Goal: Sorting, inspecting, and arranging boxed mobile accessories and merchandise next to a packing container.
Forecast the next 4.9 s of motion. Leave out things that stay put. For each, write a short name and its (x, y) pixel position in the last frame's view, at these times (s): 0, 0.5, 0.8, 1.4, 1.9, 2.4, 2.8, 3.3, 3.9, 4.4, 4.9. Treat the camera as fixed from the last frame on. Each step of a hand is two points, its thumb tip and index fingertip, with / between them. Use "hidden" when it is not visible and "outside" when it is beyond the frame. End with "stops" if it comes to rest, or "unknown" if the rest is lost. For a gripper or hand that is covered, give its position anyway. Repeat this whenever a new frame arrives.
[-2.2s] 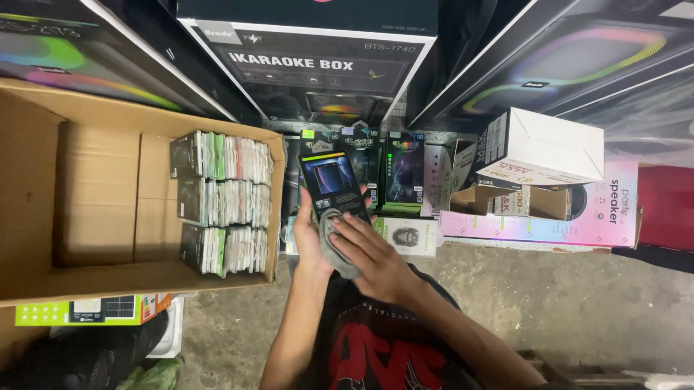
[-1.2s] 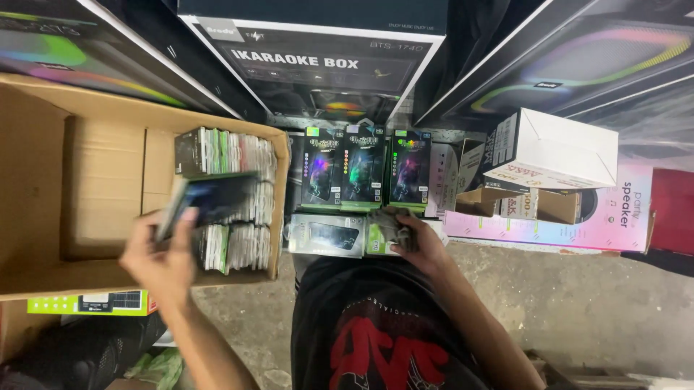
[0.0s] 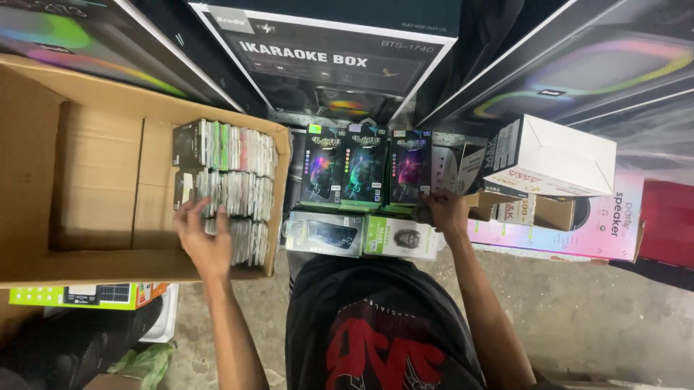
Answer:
grey wiping cloth: (427, 214) (409, 251) (405, 238) (346, 196) (382, 224) (387, 253) (362, 195) (356, 242) (398, 251) (399, 231) (410, 227)
black screen protector pack: (411, 168) (386, 187) (366, 207) (359, 196) (357, 196) (344, 204) (370, 226) (344, 204) (360, 234) (204, 216) (180, 237)
left hand: (221, 210)/(207, 199) (340, 189)/(362, 181) (325, 184)/(372, 186) (323, 188)/(354, 184) (335, 187)/(350, 180) (296, 191)/(350, 170) (339, 198)/(365, 188) (303, 188)/(349, 179) (336, 231)/(333, 211) (176, 241)/(164, 234) (170, 249)/(159, 259)
right hand: (421, 195)/(431, 198) (403, 227)/(398, 228) (408, 212)/(398, 220) (336, 240)/(347, 191) (376, 234)/(379, 207) (397, 245)/(393, 230) (369, 208)/(365, 175) (366, 256)/(348, 239) (393, 238)/(384, 242) (403, 216)/(392, 221) (417, 211)/(408, 213)

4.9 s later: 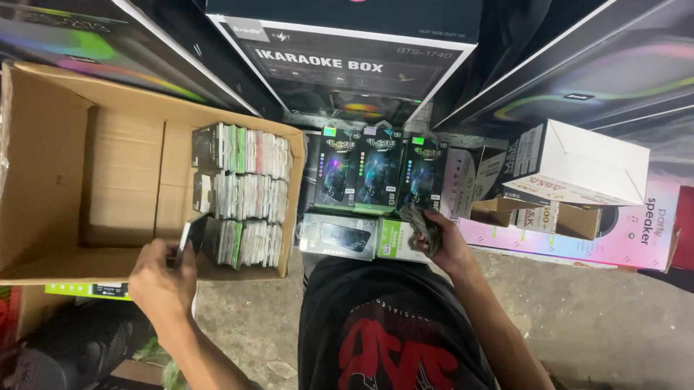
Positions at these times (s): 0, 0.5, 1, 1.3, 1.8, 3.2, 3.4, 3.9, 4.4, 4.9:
grey wiping cloth: (422, 227) (417, 219) (393, 214) (396, 216) (401, 248) (372, 203) (367, 222) (399, 237) (386, 274) (380, 176)
black screen protector pack: (195, 233) (208, 241) (220, 238) (206, 232) stops
black screen protector pack: (380, 168) (380, 168) (380, 168) (379, 169) (375, 190) (391, 201) (386, 201) (373, 189) (357, 205) (376, 224)
left hand: (186, 245)/(175, 253) (203, 256)/(196, 252) (230, 243)/(212, 244) (228, 245)/(210, 237) (328, 201)/(332, 183) (359, 197)/(397, 201) (351, 189)/(402, 196) (361, 192)/(360, 177) (317, 192)/(369, 178) (348, 200)/(384, 207)
right hand: (430, 212)/(421, 214) (433, 195)/(414, 201) (383, 198)/(400, 197) (390, 199)/(401, 194) (396, 223)/(393, 224) (373, 250)/(372, 212) (360, 272)/(363, 234) (389, 242)/(389, 213) (387, 257)/(378, 244) (386, 201)/(391, 168)

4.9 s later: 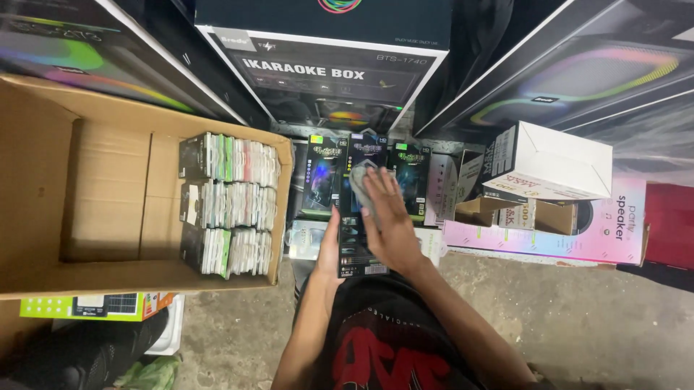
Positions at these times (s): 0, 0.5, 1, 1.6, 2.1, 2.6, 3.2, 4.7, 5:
grey wiping cloth: (362, 183) (334, 249) (404, 255) (401, 245) (419, 248) (425, 241) (428, 220) (391, 181) (361, 230)
black screen protector pack: (361, 230) (342, 206) (355, 214) (190, 183) (187, 158) (198, 156) (188, 160) stops
black screen protector pack: (410, 179) (410, 179) (410, 179) (410, 179) (410, 179) (410, 179) (408, 177) (380, 230) (377, 203)
left hand: (333, 209)/(368, 214) (308, 199)/(354, 193) (338, 217)/(308, 178) (159, 191)/(141, 200) (184, 155)/(173, 162) (219, 165)/(201, 154) (305, 228)/(305, 221) (363, 211)/(381, 219) (352, 206)/(375, 207)
right hand: (369, 207)/(372, 175) (351, 272)/(331, 243) (400, 230)/(390, 229) (406, 226)/(394, 238) (434, 221)/(415, 223) (429, 225)/(423, 215) (418, 204)/(430, 203) (378, 214)/(388, 179) (346, 253)/(359, 206)

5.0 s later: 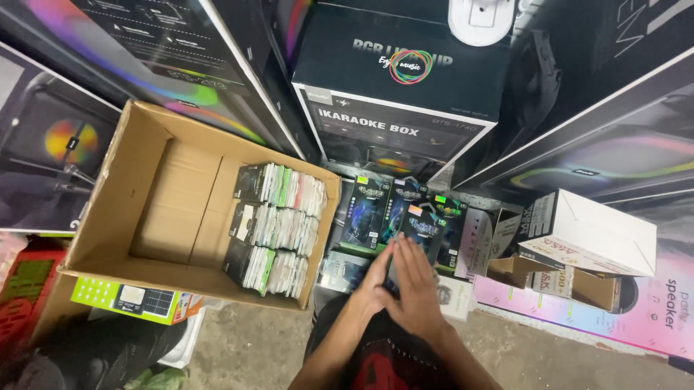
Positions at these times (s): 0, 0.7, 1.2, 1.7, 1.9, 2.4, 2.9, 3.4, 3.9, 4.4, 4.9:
grey wiping cloth: (397, 265) (432, 292) (421, 313) (404, 237) (391, 247) (387, 296) (437, 316) (440, 294) (457, 293) stops
black screen protector pack: (413, 244) (405, 240) (389, 253) (404, 284) (393, 277) (386, 255) (397, 264) (270, 214) (243, 221) (246, 215) (246, 215)
left hand: (387, 242)/(408, 248) (399, 242)/(395, 232) (349, 231)/(405, 231) (379, 246)/(411, 250) (368, 243)/(397, 247) (357, 229)/(403, 241) (378, 275)/(361, 213) (251, 224)/(237, 223) (238, 232)/(235, 214) (276, 240)/(274, 225) (375, 243)/(355, 219)
right hand: (379, 285)/(399, 243) (417, 281)/(419, 269) (424, 281)/(411, 288) (397, 258)/(408, 221) (377, 277)/(393, 234) (389, 302)/(385, 272) (430, 276)/(417, 278) (446, 273)/(431, 282) (470, 269)/(458, 269) (456, 273)/(444, 268) (461, 274)/(448, 271)

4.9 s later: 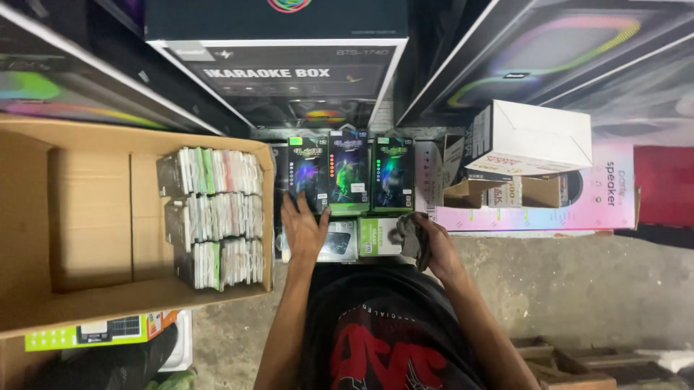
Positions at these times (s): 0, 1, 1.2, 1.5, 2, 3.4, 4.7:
grey wiping cloth: (414, 238) (377, 244) (390, 247) (380, 270) (399, 204) (369, 256) (322, 188)
black screen protector pack: (308, 174) (340, 200) (348, 198) (342, 225) (340, 237) (337, 217) (329, 212)
left hand: (328, 210)/(300, 191) (366, 243)/(335, 219) (348, 227)/(325, 209) (307, 210)/(345, 205) (313, 212)/(364, 212) (312, 222)/(317, 213) (314, 193)/(345, 196)
right hand: (419, 216)/(406, 217) (365, 225)/(361, 216) (376, 221)/(365, 214) (370, 243)/(358, 234) (408, 192)/(400, 190) (362, 263)/(356, 242) (315, 226)/(320, 188)

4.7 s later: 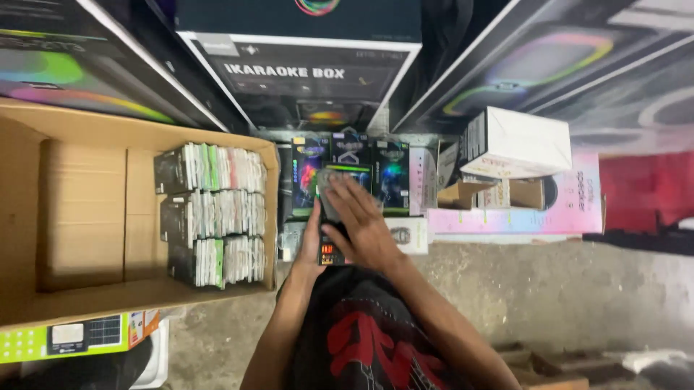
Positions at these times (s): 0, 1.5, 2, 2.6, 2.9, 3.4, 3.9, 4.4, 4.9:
grey wiping cloth: (331, 193) (348, 274) (373, 259) (379, 258) (397, 243) (395, 246) (372, 246) (376, 240) (336, 193)
black screen protector pack: (342, 214) (258, 241) (165, 277) (178, 270) stops
white and green accessory pack: (401, 235) (401, 235) (401, 235) (401, 235) (401, 235) (388, 235) (365, 238) (329, 232) (335, 227)
left hand: (315, 200)/(346, 201) (237, 239)/(218, 234) (164, 275)/(149, 283) (210, 275)/(181, 268) (223, 250)/(197, 231) (306, 232)/(296, 214) (328, 220)/(332, 216) (309, 211)/(343, 212) (313, 207)/(334, 203)
right hand: (324, 230)/(329, 192) (342, 249)/(328, 255) (369, 236)/(352, 236) (379, 236)/(365, 236) (396, 232)/(396, 222) (386, 259)/(390, 217) (370, 261)/(365, 224) (365, 235)/(362, 207) (326, 226)/(343, 181)

